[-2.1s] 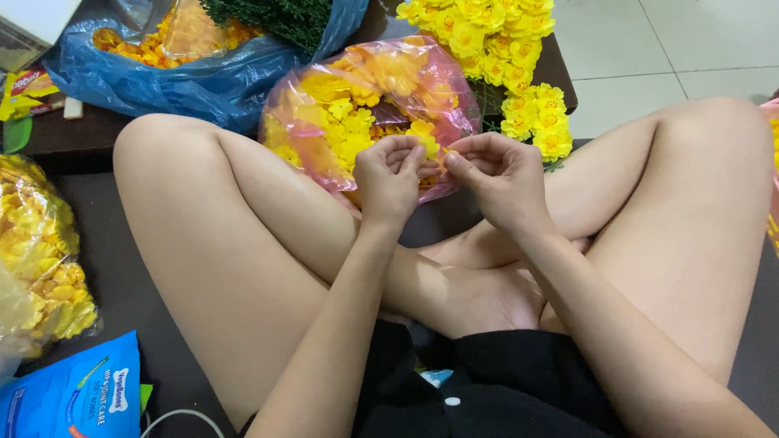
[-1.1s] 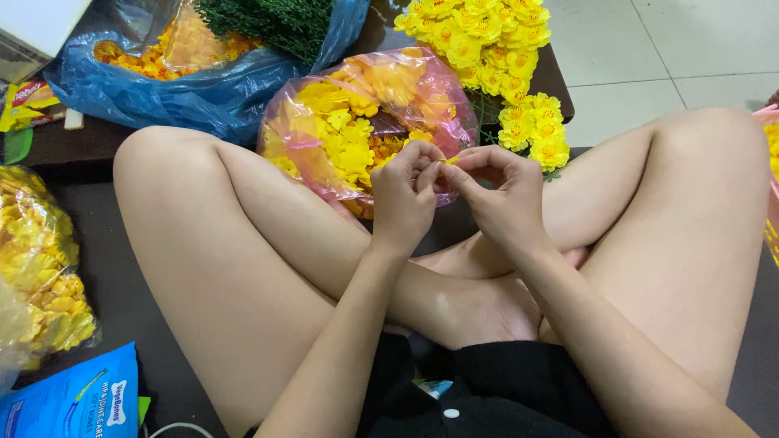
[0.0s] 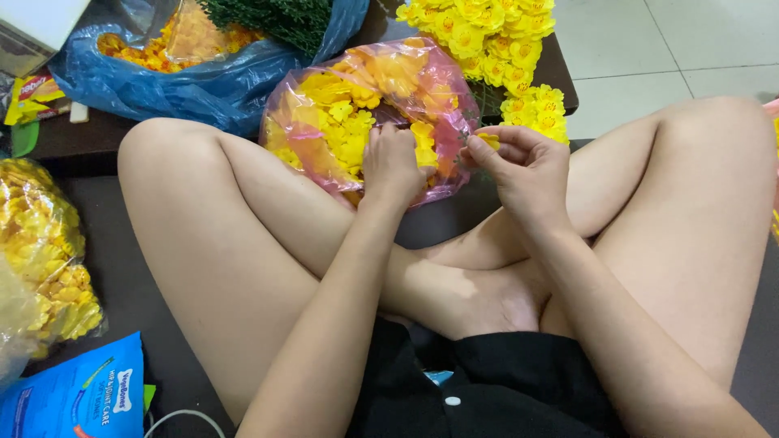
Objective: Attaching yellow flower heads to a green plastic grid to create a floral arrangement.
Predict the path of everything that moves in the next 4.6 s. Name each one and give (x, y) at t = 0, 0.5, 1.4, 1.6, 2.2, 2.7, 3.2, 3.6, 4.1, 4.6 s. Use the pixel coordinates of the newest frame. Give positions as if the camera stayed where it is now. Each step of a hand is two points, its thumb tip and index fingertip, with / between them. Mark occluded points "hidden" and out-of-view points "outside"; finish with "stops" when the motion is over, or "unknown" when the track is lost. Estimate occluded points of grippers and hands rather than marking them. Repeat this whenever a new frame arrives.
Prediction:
yellow artificial flower head: (486, 142) (472, 138) (468, 140) (470, 141) (449, 146) (429, 151) (430, 147) (441, 140) (445, 146) (483, 136)
yellow fabric petal layer: hidden (428, 156) (441, 157) (440, 160) (402, 145) (424, 140) (427, 141) (438, 141) (445, 146) hidden
left hand: (428, 168)/(413, 145) (427, 159)/(416, 151) (424, 167)/(429, 152) (426, 163)/(430, 149) (390, 143)/(381, 136) (418, 143)/(416, 132) (417, 142)/(418, 131) (429, 145)/(435, 132) (430, 157)/(421, 126) (379, 146)/(379, 133)
right hand: (472, 141)/(481, 130) (449, 154)/(469, 124) (443, 165)/(467, 130) (443, 167)/(467, 128) (432, 145)/(442, 121) (423, 166)/(428, 152) (426, 161)/(431, 149) (435, 151)/(444, 143) (433, 150)/(437, 140) (494, 125)/(494, 116)

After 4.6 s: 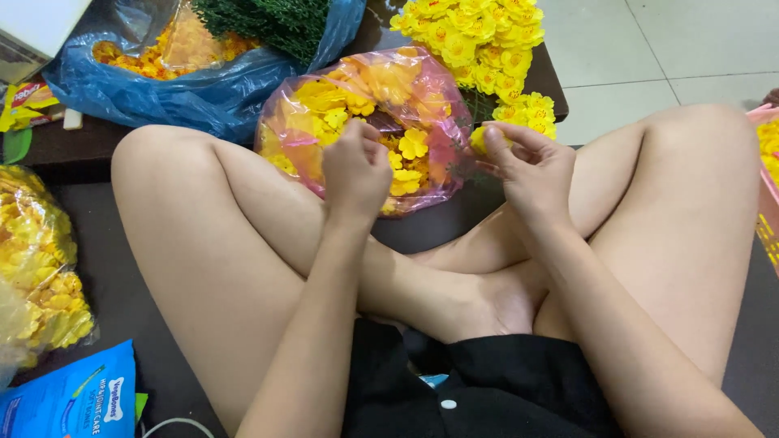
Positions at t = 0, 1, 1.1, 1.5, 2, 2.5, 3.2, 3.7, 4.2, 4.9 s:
yellow artificial flower head: (481, 141) (454, 144) (451, 146) (460, 149) (511, 135) (458, 144) (462, 146) (449, 156) (451, 162) (453, 163)
yellow fabric petal layer: hidden (426, 158) (426, 163) (434, 169) (417, 154) (424, 156) (422, 151) (442, 153) (449, 162) (453, 163)
left hand: (379, 152)/(379, 139) (427, 153)/(414, 149) (429, 158)/(422, 156) (428, 153)/(429, 160) (405, 150)/(392, 151) (415, 146)/(399, 149) (420, 140)/(415, 141) (440, 147)/(435, 143) (441, 151)/(443, 151) (436, 159)/(442, 159)
right hand: (491, 131)/(491, 122) (422, 168)/(445, 126) (421, 173)/(445, 128) (435, 163)/(456, 132) (485, 145)/(516, 120) (431, 158)/(454, 128) (447, 155)/(451, 135) (439, 177)/(449, 155) (442, 180)/(455, 162) (452, 179)/(463, 164)

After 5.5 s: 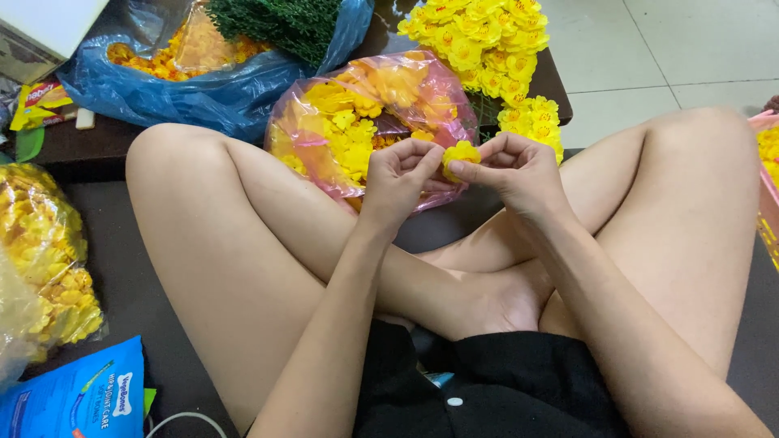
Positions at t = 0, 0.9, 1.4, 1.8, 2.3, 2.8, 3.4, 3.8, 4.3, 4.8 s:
yellow artificial flower head: (461, 158) (584, 127) (548, 133) (484, 161) (487, 166) (488, 167) (489, 167) (486, 167) (477, 165) (487, 168)
green plastic grid with yellow flowers: (529, 124) (529, 124) (500, 108) (472, 116) (486, 134) (485, 126) (485, 126) (486, 118) (498, 98) (494, 116)
left hand: (439, 150)/(444, 152) (507, 170)/(511, 167) (496, 145)/(493, 139) (468, 154)/(468, 149) (472, 164)/(471, 156) (469, 164)/(471, 154) (467, 171)/(473, 157) (468, 165)/(472, 154) (473, 156)/(473, 147) (471, 164)/(473, 153)
right hand: (458, 169)/(473, 156) (580, 133)/(595, 124) (537, 134)/(551, 124) (480, 169)/(493, 159) (486, 167)/(496, 160) (488, 166)/(496, 160) (486, 170)/(495, 163) (485, 170)/(494, 160) stops

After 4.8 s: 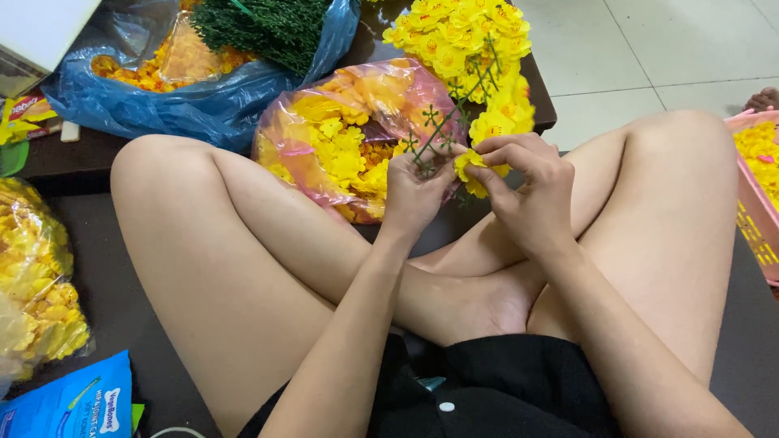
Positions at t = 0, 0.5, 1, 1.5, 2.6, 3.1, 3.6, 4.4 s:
green plastic grid with yellow flowers: (482, 117) (476, 130) (474, 136) (473, 142) (454, 136) (500, 105) (510, 123) (510, 123)
left hand: (460, 165)/(463, 154) (458, 166)/(461, 154) (458, 167)/(458, 155) (455, 169)/(461, 159) (427, 150)/(426, 142) (460, 169)/(462, 144) (391, 192)/(390, 181) (385, 216)/(374, 196)
right hand: (469, 171)/(478, 161) (473, 170)/(482, 163) (472, 172)/(481, 161) (472, 174)/(481, 164) (475, 150)/(493, 152) (532, 115)/(548, 100) (488, 146)/(477, 130) (389, 162)/(396, 153)

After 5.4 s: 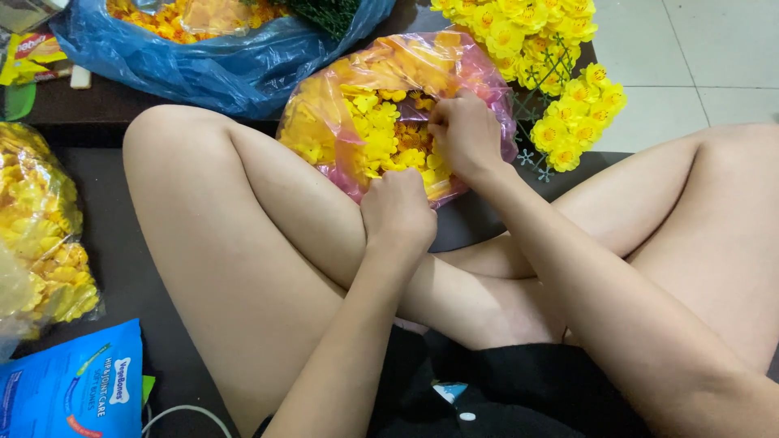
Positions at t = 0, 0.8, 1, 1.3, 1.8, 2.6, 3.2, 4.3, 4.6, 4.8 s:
yellow artificial flower head: hidden hidden hidden hidden hidden (456, 137) (466, 133) (506, 121) stops
left hand: (426, 209)/(409, 190) (426, 213)/(411, 195) (424, 214)/(410, 194) (419, 197)/(410, 170) (391, 118)/(395, 120) (439, 140)/(442, 133) (454, 133)/(460, 125) (433, 183)/(428, 156) (432, 160)/(429, 145) (430, 144)/(428, 132)
right hand: (434, 129)/(434, 124) (427, 117)/(418, 98) (431, 116)/(431, 115) (430, 116)/(433, 102) (427, 138)/(428, 125) (466, 144)/(468, 127) (459, 143)/(468, 139) (513, 114)/(509, 112) (504, 117)/(503, 113) (494, 124)/(495, 118)

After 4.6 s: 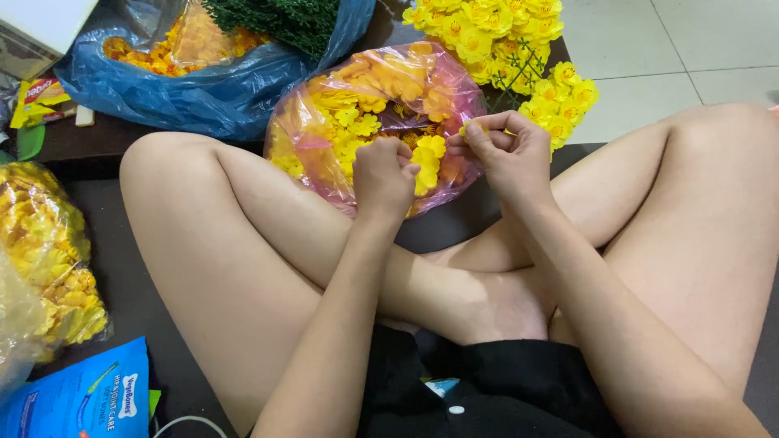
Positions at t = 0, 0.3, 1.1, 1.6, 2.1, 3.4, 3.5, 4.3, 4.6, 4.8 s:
yellow artificial flower head: (467, 130) (471, 132) (465, 134) (467, 135) (461, 132) (437, 130) (437, 130) (449, 132) (464, 131) (483, 123)
yellow fabric petal layer: hidden hidden (437, 150) (425, 143) (439, 139) (433, 129) (433, 129) (449, 132) hidden hidden
left hand: (412, 170)/(408, 156) (408, 155)/(406, 144) (432, 146)/(430, 138) (412, 123)/(418, 129) (433, 134)/(431, 144) (424, 129)/(428, 121) (424, 129)/(429, 121) (429, 134)/(441, 122) (397, 139)/(409, 134) (429, 187)/(444, 164)
right hand: (470, 125)/(470, 121) (462, 132)/(464, 126) (447, 153)/(469, 126) (442, 153)/(466, 126) (425, 163)/(462, 123) (428, 151)/(437, 136) (428, 150)/(437, 136) (441, 138)/(472, 118) (456, 129)/(464, 122) (469, 119)/(477, 113)

